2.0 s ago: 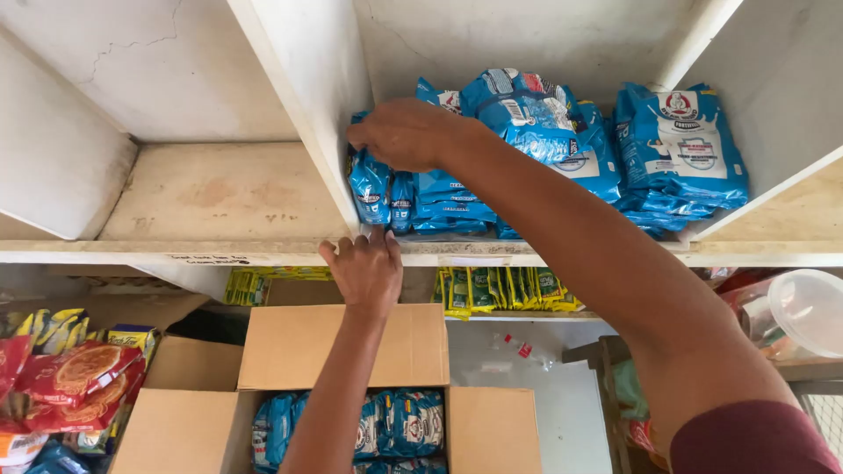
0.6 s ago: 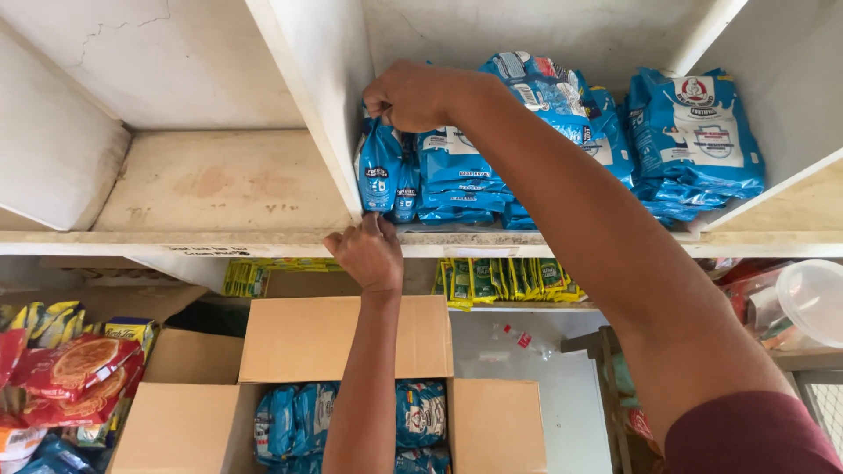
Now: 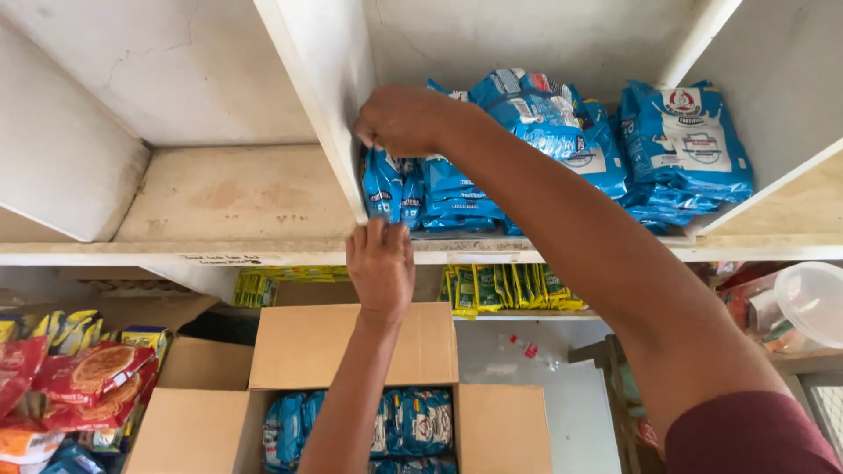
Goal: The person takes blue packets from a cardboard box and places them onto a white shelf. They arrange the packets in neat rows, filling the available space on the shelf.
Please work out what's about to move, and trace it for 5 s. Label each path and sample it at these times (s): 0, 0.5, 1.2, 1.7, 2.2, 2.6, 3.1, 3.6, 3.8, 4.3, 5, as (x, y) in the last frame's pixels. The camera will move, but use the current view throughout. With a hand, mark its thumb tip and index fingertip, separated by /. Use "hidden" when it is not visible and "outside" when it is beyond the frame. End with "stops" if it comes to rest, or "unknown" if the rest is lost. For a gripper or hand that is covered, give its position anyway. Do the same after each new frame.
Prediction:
blue powdered milk packet: (382, 182) (400, 190) (437, 207) stops
blue powdered milk packet: (531, 112) (531, 112) (531, 112) (570, 119) outside (479, 64) (431, 86) (468, 79) (472, 111) (470, 112) (493, 117)
left hand: (404, 235)/(402, 236) (405, 155)/(395, 131) (467, 88)/(457, 94) (569, 175)/(556, 102) (530, 43)/(491, 5) (432, 27)/(447, 50) (416, 60)/(400, 69) (427, 60)/(425, 64) (438, 93)/(425, 97) (434, 101)/(427, 104) (488, 85)/(476, 66)
right hand: (389, 141)/(378, 148) (398, 63)/(388, 58) (567, 84)/(595, 108) (561, 166)/(573, 103) (569, 53)/outside (520, 25)/(498, 43) (479, 62)/(475, 67) (524, 71)/(527, 56) (515, 117)/(516, 104) (516, 110)/(521, 97) (523, 70)/(509, 74)

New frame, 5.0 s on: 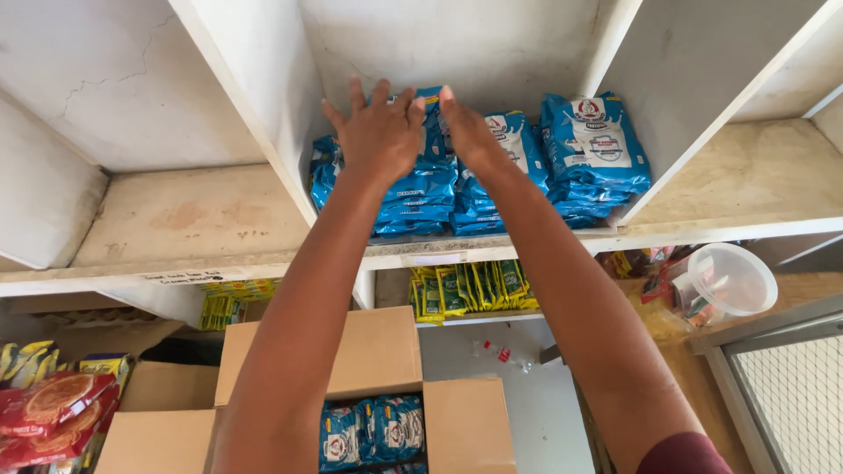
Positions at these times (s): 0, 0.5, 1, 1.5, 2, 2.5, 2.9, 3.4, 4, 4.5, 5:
blue powdered milk packet: (424, 132) (409, 116) hidden hidden hidden hidden hidden hidden (393, 152) stops
blue powdered milk packet: hidden hidden outside outside outside outside outside outside (340, 464) (323, 447) outside
left hand: (417, 105)/(407, 89) (430, 116)/(427, 100) unknown
right hand: (447, 91)/(442, 96) (440, 99)/(430, 105) (415, 220)/(412, 199) outside outside outside outside outside outside outside/(332, 461) outside

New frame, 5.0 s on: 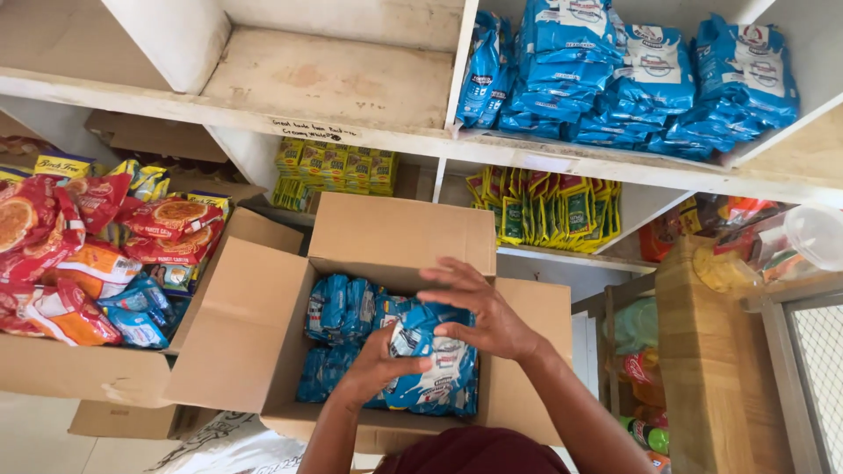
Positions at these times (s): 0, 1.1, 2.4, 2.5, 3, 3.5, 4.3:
blue powdered milk packet: (432, 358) (424, 391) (429, 369) (426, 374) (424, 374) (426, 378) (426, 321)
left hand: (427, 363)/(431, 332) (421, 387)/(427, 363) (434, 397)/(414, 338) (430, 396)/(417, 344) (419, 395)/(422, 356) (432, 399)/(420, 339) (426, 333)/(419, 306)
right hand: (438, 329)/(429, 283) (414, 329)/(425, 329) (446, 311)/(451, 314) (442, 313)/(448, 317) (414, 359)/(432, 321) (414, 338)/(436, 323) (460, 260)/(469, 240)

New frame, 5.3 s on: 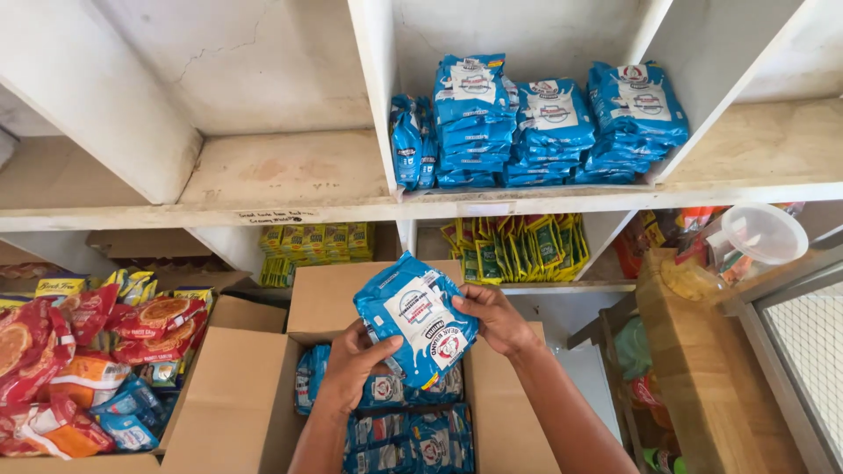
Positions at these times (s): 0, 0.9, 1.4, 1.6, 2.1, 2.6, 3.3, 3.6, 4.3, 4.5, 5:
blue powdered milk packet: (418, 319) (406, 59) (414, 48) (417, 52) (418, 55) (414, 63) (409, 79) (405, 63) (398, 63) stops
left hand: (395, 336)/(393, 320) (413, 108)/(380, 72) (424, 87)/(395, 61) (430, 90)/(402, 70) (427, 103)/(406, 93) (424, 74)/(415, 54) (413, 66)/(409, 58) (428, 86)/(420, 74) (487, 84)/(461, 57) stops
right hand: (456, 299)/(448, 300) (476, 276)/(462, 277) (479, 291)/(467, 290) (487, 251)/(482, 243) (442, 79)/(444, 54) (440, 85)/(445, 54) (438, 89)/(453, 53) (440, 88)/(452, 56) (499, 60)/(505, 66) (499, 61)/(505, 66) (572, 101)/(553, 95)

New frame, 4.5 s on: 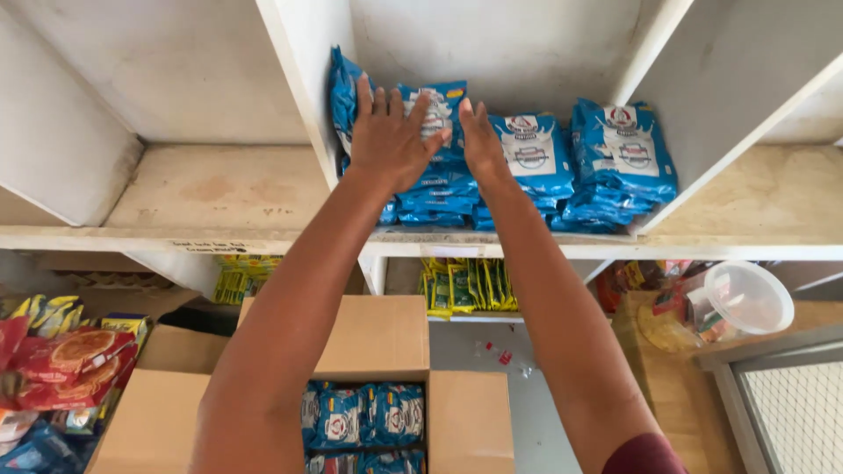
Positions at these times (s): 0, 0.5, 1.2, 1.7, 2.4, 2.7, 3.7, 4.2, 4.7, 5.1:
blue powdered milk packet: hidden hidden hidden (295, 425) (289, 424) (311, 442) (354, 453) (334, 449) (361, 467) (350, 448)
left hand: (448, 135)/(425, 93) (447, 129)/(420, 94) (315, 380)/(315, 379) (297, 448)/(279, 460) (276, 436)/(268, 430) (261, 447)/(258, 442) (335, 469)/(334, 451) outside/(322, 449) outside/(340, 456) outside/(332, 452)
right hand: (466, 105)/(478, 105) (543, 166)/(525, 149) (392, 405)/(386, 398) (388, 468)/(386, 461) (385, 452)/(382, 443) (371, 423)/(368, 399) (375, 461)/(377, 442) (371, 442)/(372, 422) (369, 441)/(371, 424) (394, 421)/(392, 415)

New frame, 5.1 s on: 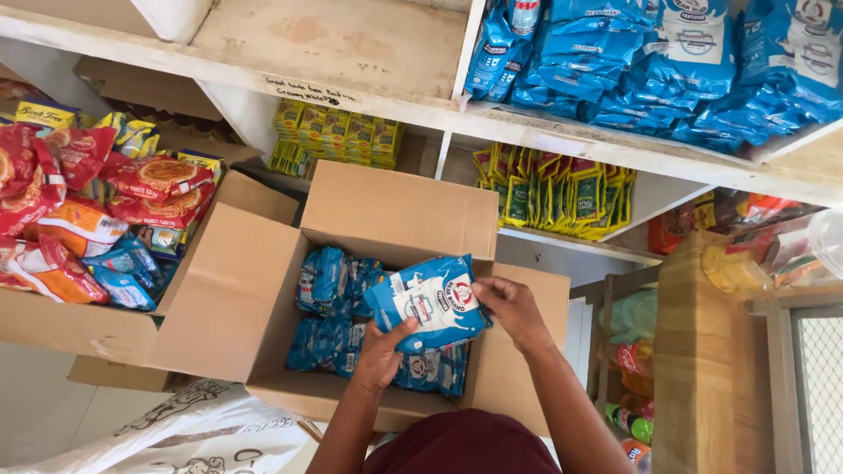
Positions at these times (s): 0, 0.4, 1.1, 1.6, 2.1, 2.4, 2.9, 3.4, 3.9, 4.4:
blue powdered milk packet: (429, 303) (437, 308) (427, 288) (458, 286) (469, 289) (491, 359) (469, 268) (499, 265) (625, 177) outside
left hand: (416, 324)/(415, 302) (423, 335)/(421, 313) (424, 306)/(408, 280) (445, 315)/(432, 261) (432, 295)/(400, 241) (472, 372)/(476, 296) (460, 281)/(461, 248) (498, 275)/(491, 230) (626, 179)/(609, 142) outside
right hand: (475, 288)/(471, 284) (491, 283)/(493, 286) (470, 299)/(465, 302) (481, 303)/(475, 273) (488, 296)/(482, 278) (482, 362)/(467, 327) (558, 248)/(544, 236) (533, 267)/(530, 252) (695, 180)/(675, 171) outside

